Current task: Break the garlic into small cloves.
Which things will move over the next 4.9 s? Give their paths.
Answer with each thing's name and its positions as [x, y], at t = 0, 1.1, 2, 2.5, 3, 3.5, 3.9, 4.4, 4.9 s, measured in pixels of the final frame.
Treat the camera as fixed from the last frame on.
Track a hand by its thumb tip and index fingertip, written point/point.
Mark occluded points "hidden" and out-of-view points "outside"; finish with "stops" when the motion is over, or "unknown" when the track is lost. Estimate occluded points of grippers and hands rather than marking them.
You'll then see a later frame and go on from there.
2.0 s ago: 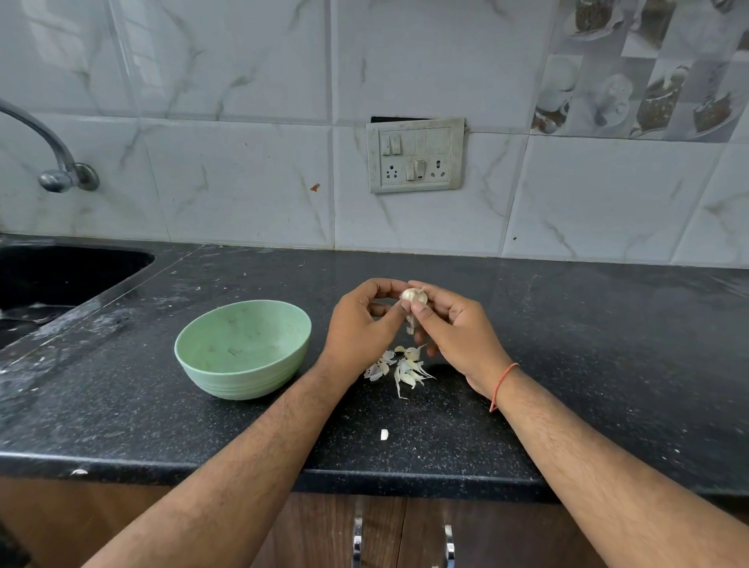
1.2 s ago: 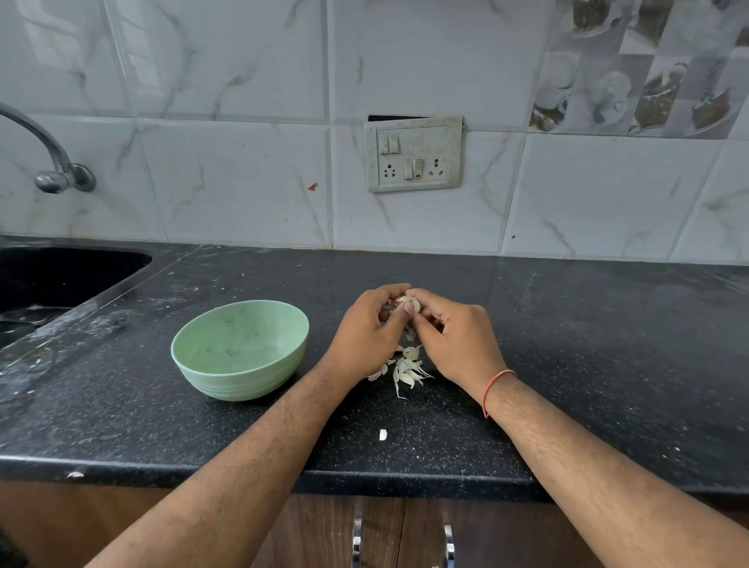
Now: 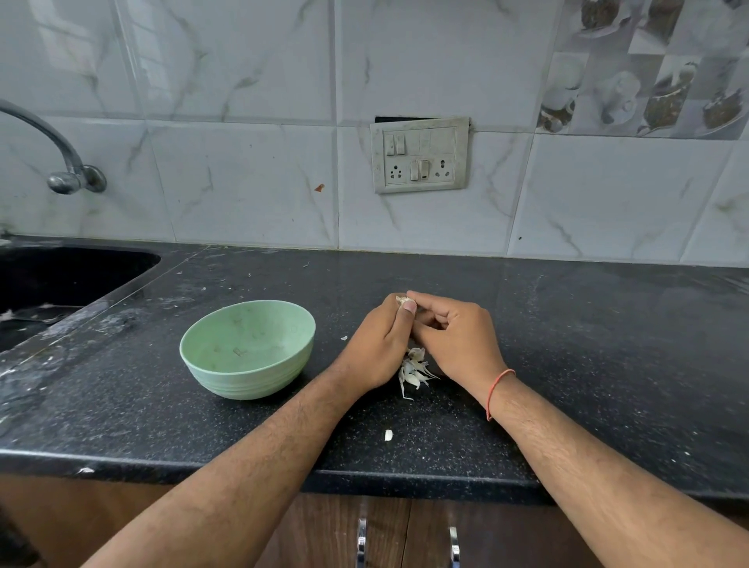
garlic bulb with stalk: [405, 302] [406, 303] [410, 315] [424, 313] [438, 310] [427, 305] [418, 297] [408, 297] [401, 308]
left hand: [409, 300]/[418, 317] [395, 288]/[407, 322] [401, 296]/[411, 341] [409, 295]/[408, 338] [414, 318]/[391, 354] [420, 308]/[407, 332] [414, 304]/[407, 332] [403, 290]/[415, 320] [393, 285]/[388, 337]
right hand: [408, 315]/[404, 290] [407, 314]/[408, 288] [422, 282]/[429, 338] [413, 287]/[416, 328] [455, 275]/[443, 322] [430, 281]/[420, 309] [426, 278]/[408, 303] [415, 291]/[401, 296] [406, 296]/[391, 298]

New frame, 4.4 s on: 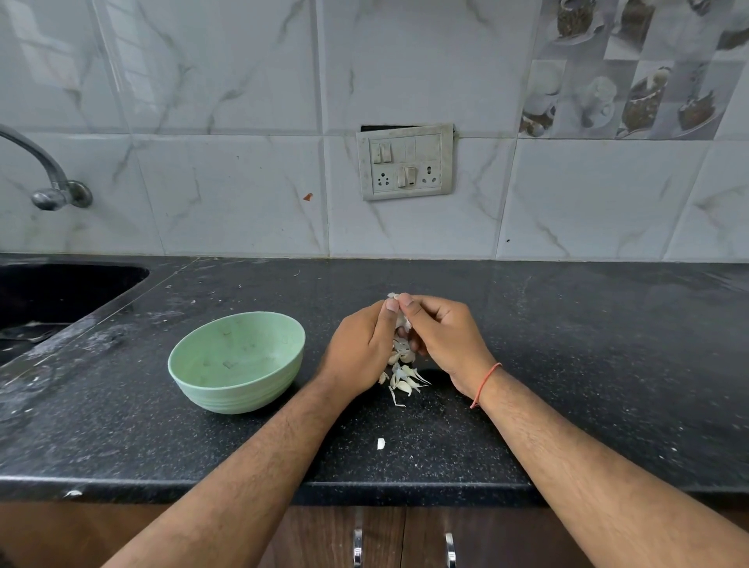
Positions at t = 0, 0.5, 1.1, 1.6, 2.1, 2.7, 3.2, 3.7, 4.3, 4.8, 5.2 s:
garlic bulb with stalk: [397, 305] [391, 316] [396, 310] [427, 297] [415, 307] [411, 315] [416, 323] [423, 320] [423, 299] [414, 299] [406, 299]
left hand: [392, 297]/[405, 326] [382, 292]/[379, 344] [379, 296]/[381, 340] [353, 274]/[351, 319] [388, 300]/[397, 319] [410, 320]/[399, 337] [414, 329]/[403, 355] [415, 326]/[407, 352] [389, 323]/[392, 329] [404, 312]/[401, 329] [401, 304]/[405, 322]
right hand: [403, 298]/[391, 303] [395, 304]/[380, 306] [395, 303]/[393, 308] [427, 286]/[429, 296] [414, 294]/[415, 303] [408, 295]/[411, 315] [417, 288]/[432, 338] [419, 281]/[431, 326] [428, 284]/[423, 318] [409, 304]/[408, 327] [411, 283]/[406, 320]

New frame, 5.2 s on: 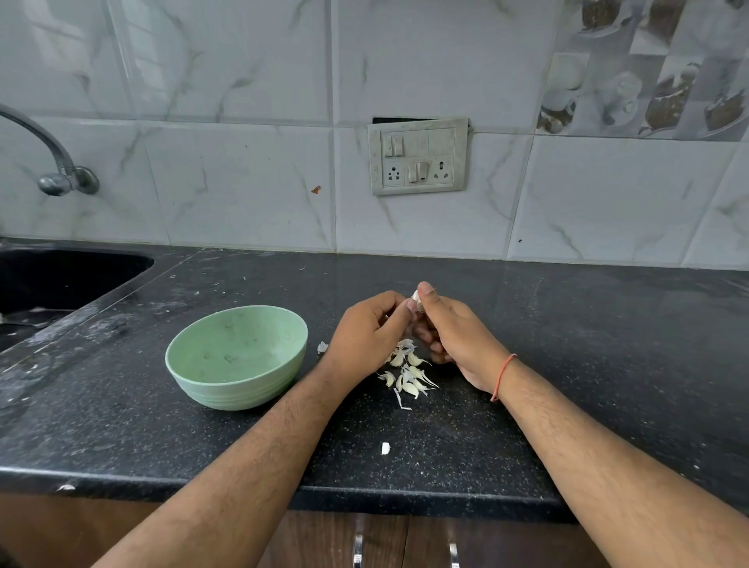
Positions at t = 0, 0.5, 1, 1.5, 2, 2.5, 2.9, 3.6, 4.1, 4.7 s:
garlic bulb with stalk: [415, 297] [413, 309] [413, 314] [414, 319] [415, 325] [426, 312] [430, 313] [428, 311] [437, 307] [408, 320]
left hand: [410, 302]/[413, 322] [413, 308]/[409, 289] [409, 317]/[418, 303] [411, 323]/[416, 305] [414, 322]/[420, 312] [427, 323]/[427, 280] [431, 321]/[432, 284] [424, 320]/[439, 295] [423, 335]/[419, 294] [405, 301]/[391, 333]
right hand: [421, 281]/[415, 319] [415, 294]/[401, 321] [412, 299]/[407, 330] [414, 304]/[403, 326] [413, 303]/[428, 336] [420, 299]/[446, 333] [418, 309]/[447, 333] [422, 296]/[445, 333] [436, 295]/[452, 326] [410, 301]/[408, 333]

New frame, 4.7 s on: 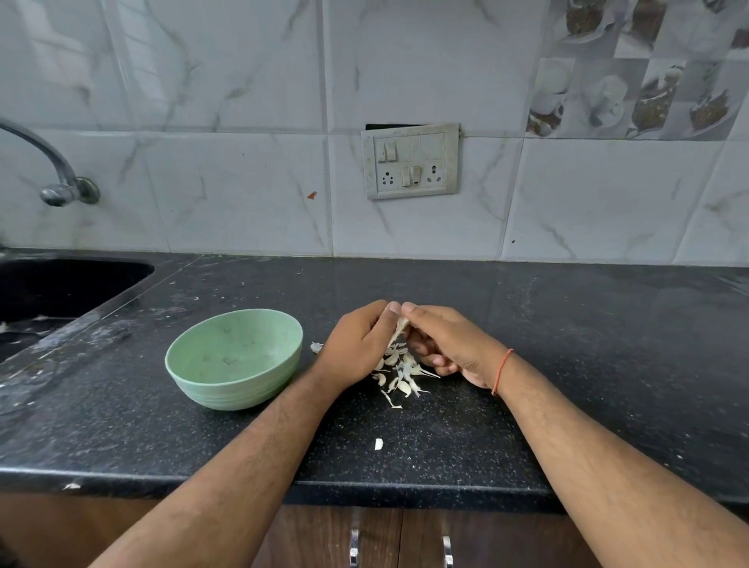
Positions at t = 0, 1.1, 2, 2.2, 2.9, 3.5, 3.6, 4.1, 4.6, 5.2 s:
garlic bulb with stalk: [400, 321] [402, 297] [408, 294] [400, 295] [413, 274] [401, 292] [400, 293] [392, 283] [385, 288] [391, 295]
left hand: [397, 302]/[385, 334] [389, 297]/[382, 324] [385, 287]/[391, 326] [379, 285]/[379, 308] [401, 302]/[399, 321] [395, 293]/[400, 313] [398, 288]/[405, 310] [397, 289]/[397, 310] [385, 287]/[398, 314] [386, 284]/[396, 308]
right hand: [402, 302]/[401, 333] [418, 298]/[404, 322] [421, 291]/[416, 326] [414, 293]/[411, 326] [428, 277]/[421, 314] [418, 289]/[417, 329] [414, 291]/[413, 331] [408, 288]/[405, 332] [401, 290]/[399, 335] [396, 296]/[402, 330]

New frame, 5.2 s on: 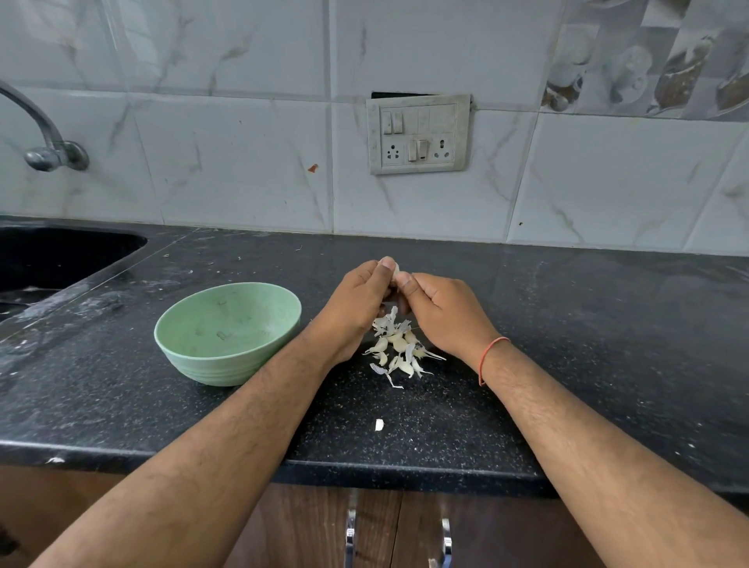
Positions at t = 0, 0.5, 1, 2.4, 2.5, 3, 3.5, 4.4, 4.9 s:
garlic bulb with stalk: [394, 272] [400, 280] [395, 266] [402, 266] [402, 265] [444, 239] [408, 260] [389, 267] [403, 281]
left hand: [390, 260]/[400, 285] [393, 268]/[391, 292] [404, 265]/[394, 275] [397, 275]/[405, 281] [396, 277]/[405, 282] [412, 311]/[434, 302] [394, 268]/[396, 252] [373, 261]/[376, 253] [354, 256]/[359, 246]
right hand: [400, 272]/[406, 309] [411, 275]/[412, 312] [411, 273]/[414, 315] [420, 266]/[416, 305] [421, 266]/[417, 303] [459, 245]/[440, 282] [428, 263]/[419, 306] [413, 282]/[413, 277] [422, 287]/[424, 294]

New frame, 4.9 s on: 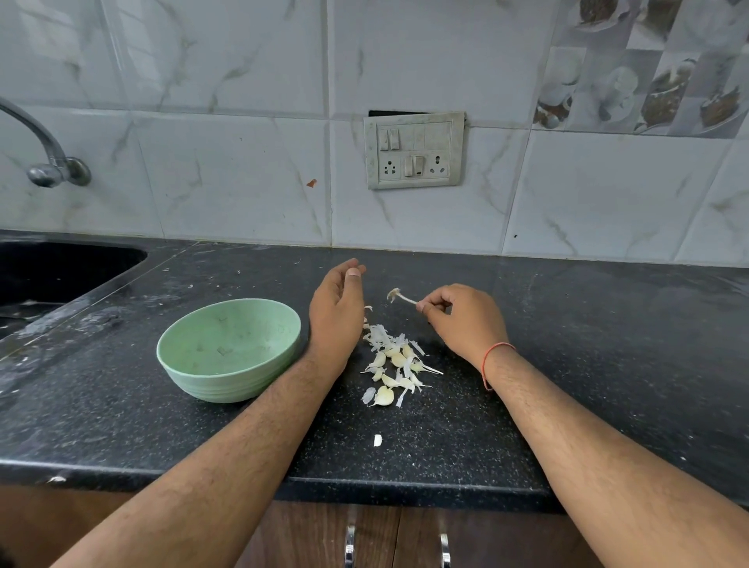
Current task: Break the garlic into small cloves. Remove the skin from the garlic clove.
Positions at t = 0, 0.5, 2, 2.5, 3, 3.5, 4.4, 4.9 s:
garlic bulb with stalk: [400, 296] [396, 318] stops
small garlic clove: hidden hidden hidden hidden hidden [416, 348] [423, 289] [419, 294]
left hand: [352, 272]/[357, 262] [357, 275]/[370, 267] [395, 303]/[399, 296] [371, 290]/[382, 286] [367, 277]/[382, 278] [394, 281]/[407, 281] [424, 295]/[417, 287] [418, 301]/[418, 285]
right hand: [419, 301]/[421, 308] [392, 363]/[401, 355] [415, 305]/[413, 301] [330, 426]/[354, 385] [406, 345]/[414, 341] [417, 353]/[415, 344] [431, 293]/[423, 284] [424, 298]/[421, 294]

